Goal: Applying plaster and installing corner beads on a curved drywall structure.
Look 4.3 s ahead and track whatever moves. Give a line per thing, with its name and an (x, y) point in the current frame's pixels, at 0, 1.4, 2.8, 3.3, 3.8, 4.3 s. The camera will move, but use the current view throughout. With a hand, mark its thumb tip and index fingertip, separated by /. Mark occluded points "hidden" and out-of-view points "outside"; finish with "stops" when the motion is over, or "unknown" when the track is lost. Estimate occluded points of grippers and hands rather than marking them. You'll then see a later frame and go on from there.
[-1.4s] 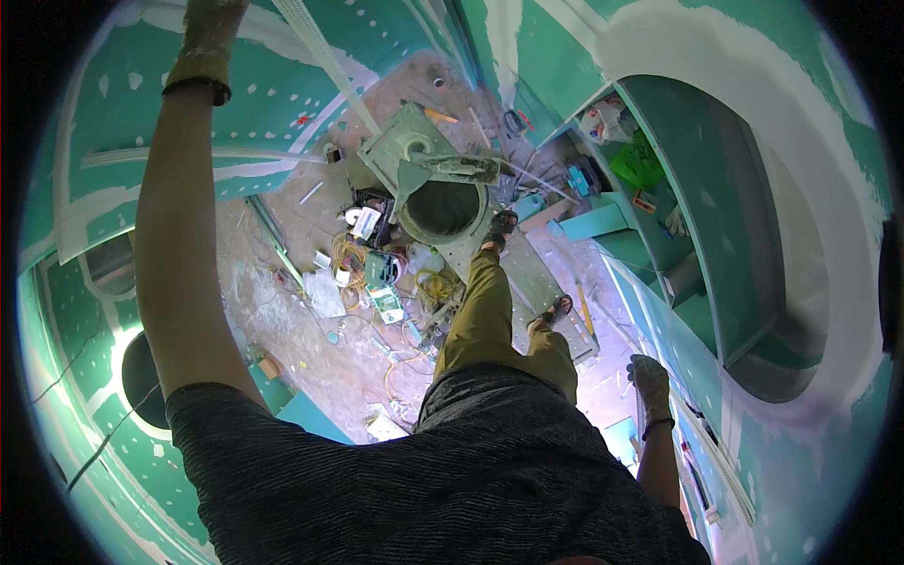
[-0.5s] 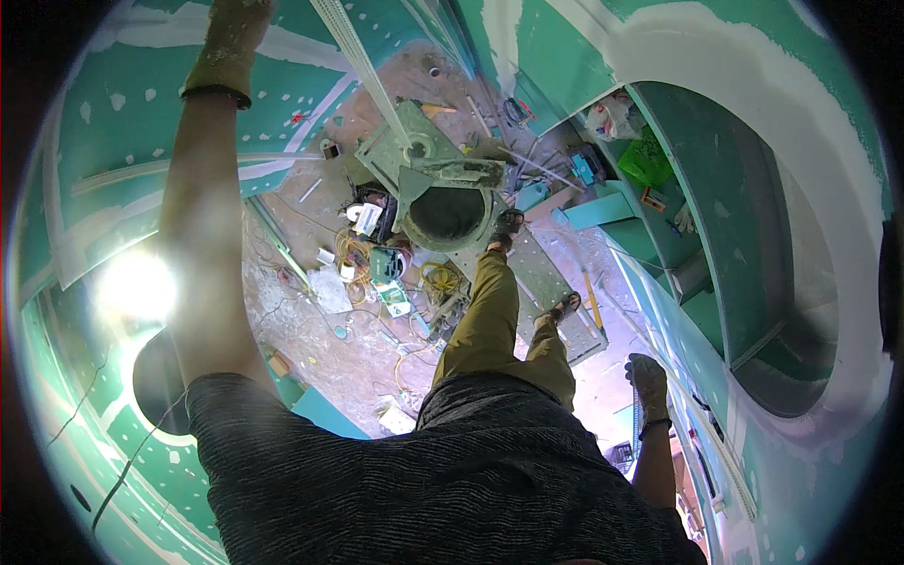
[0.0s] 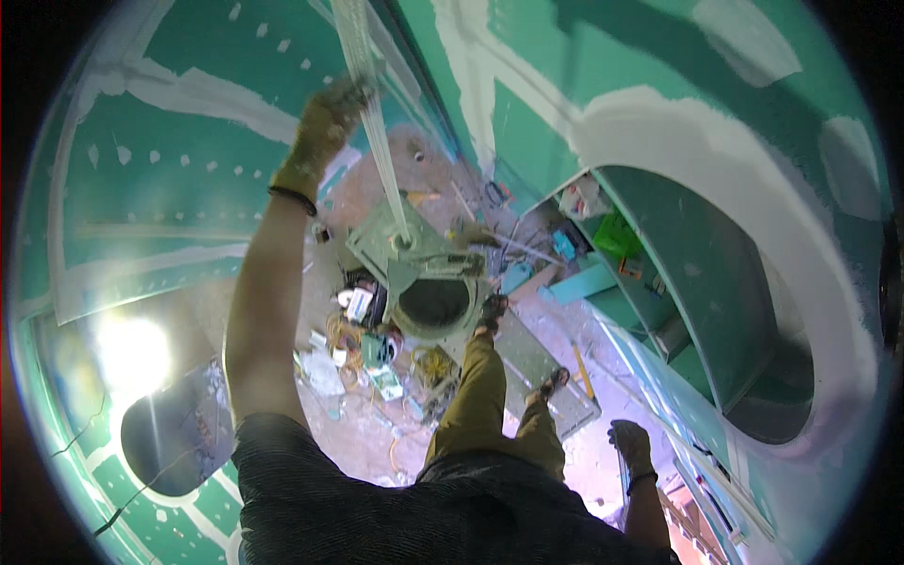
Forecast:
long white perforated corner bead: (370, 113) (434, 124) stops
short white perforated corner bead: (623, 473) (623, 439) (667, 426) (644, 449) (629, 447) (631, 450)
left hand: (351, 87)/(364, 72) (449, 171)/(444, 147) (626, 430)/(626, 406) (633, 463)/(632, 445) (617, 462)/(616, 445) (614, 471)/(616, 443)
right hand: (616, 427)/(612, 426) (624, 401)/(625, 396) (718, 437)/(729, 410) (697, 414)/(705, 407) (691, 413)/(691, 389) (703, 409)/(684, 400)

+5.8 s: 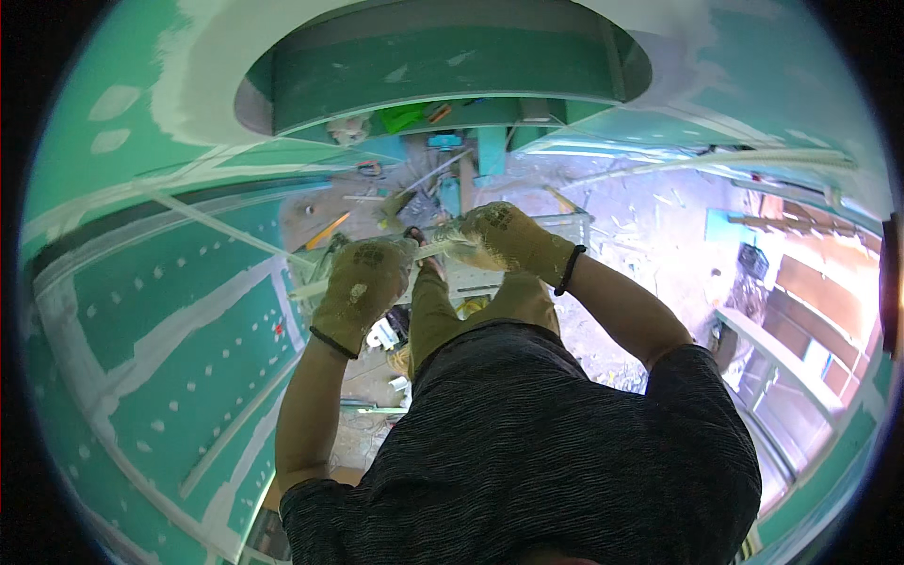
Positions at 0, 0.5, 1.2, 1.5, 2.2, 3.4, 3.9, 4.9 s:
short white perforated corner bead: (403, 257) (463, 139) (331, 190) (330, 220) (339, 166) (278, 104) (275, 107) (275, 122)
left hand: (397, 270)/(394, 259) (397, 241)/(390, 204) (296, 192)/(305, 186) (264, 196)/(279, 197) (284, 201)/(290, 200) (378, 301)/(387, 300) stops
right hand: (460, 252)/(451, 235) (502, 195)/(496, 191) (387, 228)/(384, 239) (394, 251)/(396, 254) (372, 217)/(372, 225) (280, 126)/(275, 126) (281, 125)/(281, 126) (277, 118)/(288, 110)

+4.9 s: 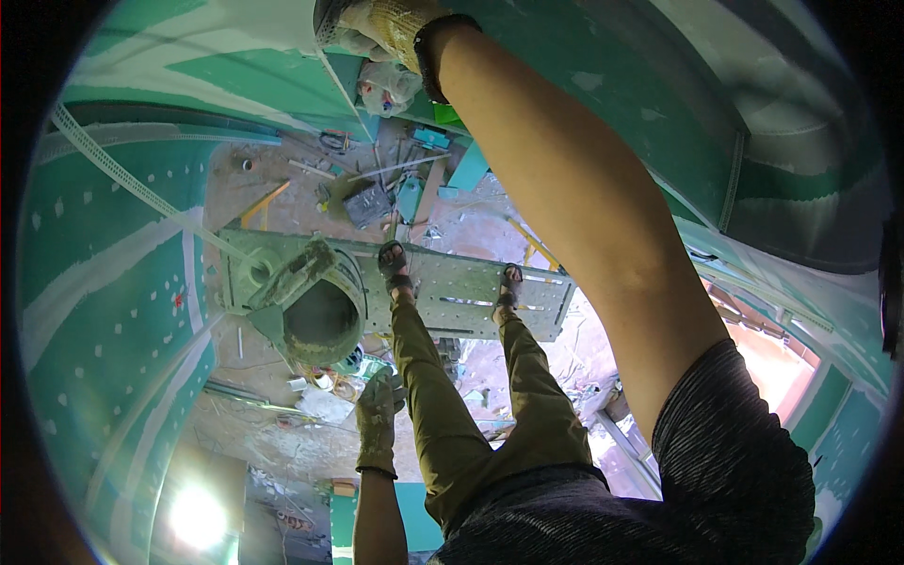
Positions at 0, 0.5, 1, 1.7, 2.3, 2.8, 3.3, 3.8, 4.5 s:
short white perforated corner bead: (328, 20) outside outside (505, 198) (714, 430) (763, 478) (748, 475) (751, 454) (757, 443)
left hand: (383, 378)/(389, 371) (385, 374)/(389, 368) (383, 372)/(388, 366) (410, 369)/(394, 336) (706, 427)/(770, 393) (739, 464)/(765, 416) (741, 468)/(760, 423) (746, 468)/(749, 396) (755, 478)/(754, 421)
right hand: (343, 13)/(358, 12) (347, 28)/(353, 32) (341, 29)/(346, 39) (552, 269)/(528, 288) (719, 414)/(692, 444) (782, 420)/(805, 394) (760, 406)/(774, 389) (787, 389)/(795, 372) (775, 394)/(773, 356)

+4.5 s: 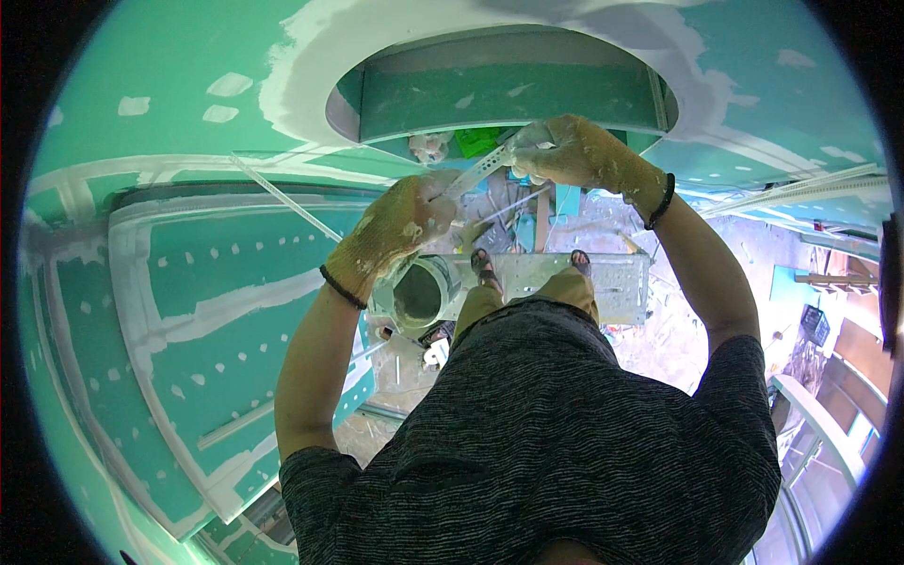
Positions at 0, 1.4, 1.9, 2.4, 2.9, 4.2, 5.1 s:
short white perforated corner bead: (449, 195) (453, 205) (450, 221) (471, 226) (399, 146) (368, 124) hidden
left hand: (451, 215)/(464, 190) (452, 217)/(462, 211) (453, 238)/(466, 219) (464, 229)/(462, 222) (426, 210)/(419, 201) (475, 295)/(473, 291) (477, 300)/(477, 295)
right hand: (519, 174)/(514, 156) (516, 167)/(509, 142) (507, 187)/(499, 169) (502, 224)/(501, 214) (434, 175)/(437, 185) (373, 130)/(374, 132) (373, 120)/(375, 126)

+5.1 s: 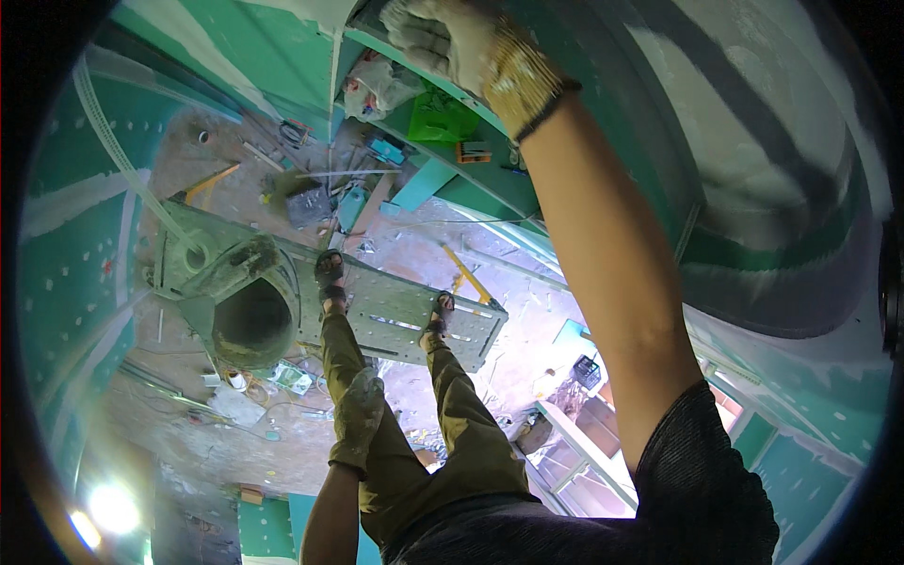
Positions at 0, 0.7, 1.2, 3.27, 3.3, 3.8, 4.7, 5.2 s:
short white perforated corner bead: hidden (606, 85) (617, 130) hidden hidden (661, 175) stops
triangular putty knife: (199, 311) (199, 311) (199, 311) (273, 324) (271, 324) (262, 363) (462, 413) (512, 513)
rectangular plastering trowel: (236, 268) (236, 268) (236, 268) (437, 315) (437, 315) (391, 321) (634, 478) (661, 445)
left hand: (378, 387)/(370, 372) (381, 391)/(372, 373) (376, 388)/(368, 375) (260, 314)/(259, 314) (255, 318)/(253, 318) (289, 431)/(265, 416) outside outside
right hand: (423, 5)/(408, 17) (635, 173)/(644, 168) (626, 192)/(637, 183) (443, 295)/(443, 306) (442, 294)/(442, 305) (407, 308)/(383, 322) (645, 438)/(608, 519) (673, 423)/(647, 465)

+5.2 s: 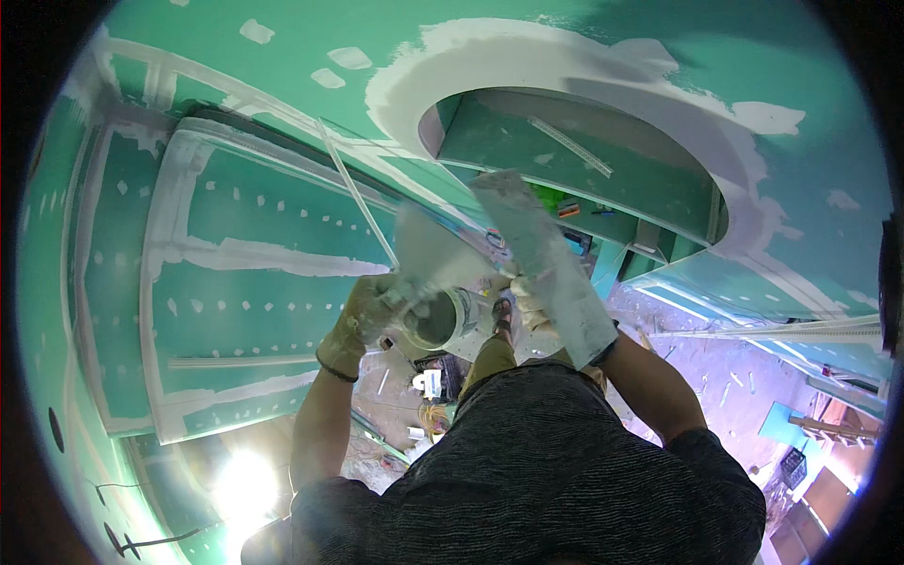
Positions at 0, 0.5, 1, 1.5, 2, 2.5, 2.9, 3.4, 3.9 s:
triangular putty knife: (428, 257) (408, 302) (452, 303) (455, 289) (431, 278) (444, 262) (413, 242) (377, 226) (397, 247)
rectangular plastering trowel: (544, 266) (540, 289) (539, 222) (496, 265) (577, 274) (594, 296) (596, 270) (550, 217) (595, 263)
left hand: (413, 294)/(418, 293) (390, 310)/(381, 324) (444, 343)/(458, 342) (437, 318)/(449, 335) (421, 326)/(444, 325) (434, 316)/(452, 312) (434, 294)/(443, 289) (426, 279)/(419, 268) (435, 299)/(435, 287)
right hand: (544, 246)/(513, 264) (534, 259)/(504, 271) (562, 236)/(531, 231) (516, 263)/(504, 238) (571, 265)/(565, 239) (601, 283)/(595, 269) (614, 259)/(597, 265) (557, 257)/(555, 245) (594, 269)/(595, 267)

